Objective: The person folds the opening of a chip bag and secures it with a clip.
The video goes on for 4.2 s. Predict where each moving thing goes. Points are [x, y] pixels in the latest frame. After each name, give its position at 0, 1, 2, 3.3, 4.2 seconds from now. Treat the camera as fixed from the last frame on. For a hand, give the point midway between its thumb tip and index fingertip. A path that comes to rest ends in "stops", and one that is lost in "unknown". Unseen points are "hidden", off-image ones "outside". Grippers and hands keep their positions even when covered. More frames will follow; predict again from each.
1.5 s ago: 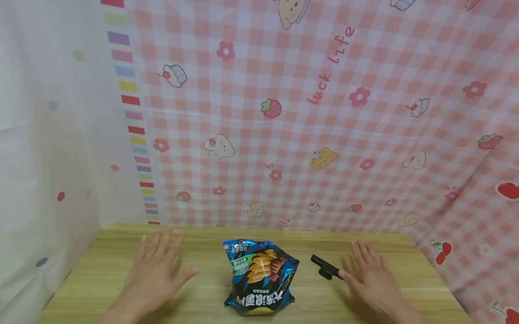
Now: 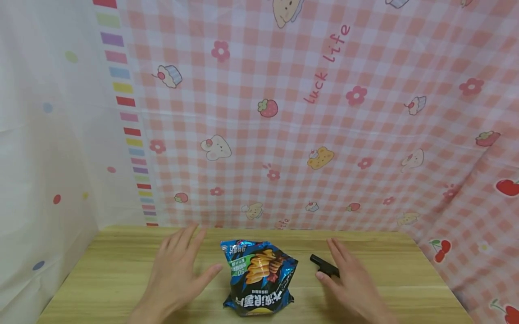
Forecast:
left hand: [216, 242] [245, 241] [267, 241] [266, 242] [259, 244]
right hand: [318, 250] [300, 254] [287, 254] [290, 259] [291, 261]

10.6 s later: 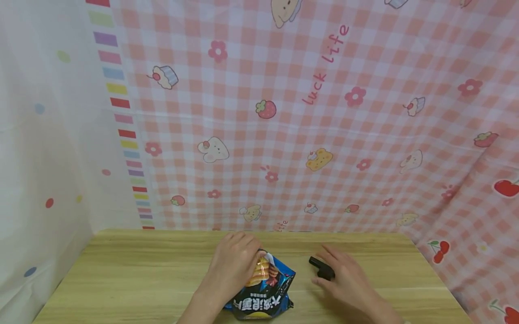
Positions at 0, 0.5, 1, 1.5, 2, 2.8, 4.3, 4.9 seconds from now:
black bag clip: [325, 267] [325, 267] [326, 268] [328, 264] [329, 263] [322, 260] [294, 263] [285, 262]
right hand: [309, 259] [314, 263] [317, 269] [322, 262] [322, 262] [318, 257] [294, 259] [286, 257]

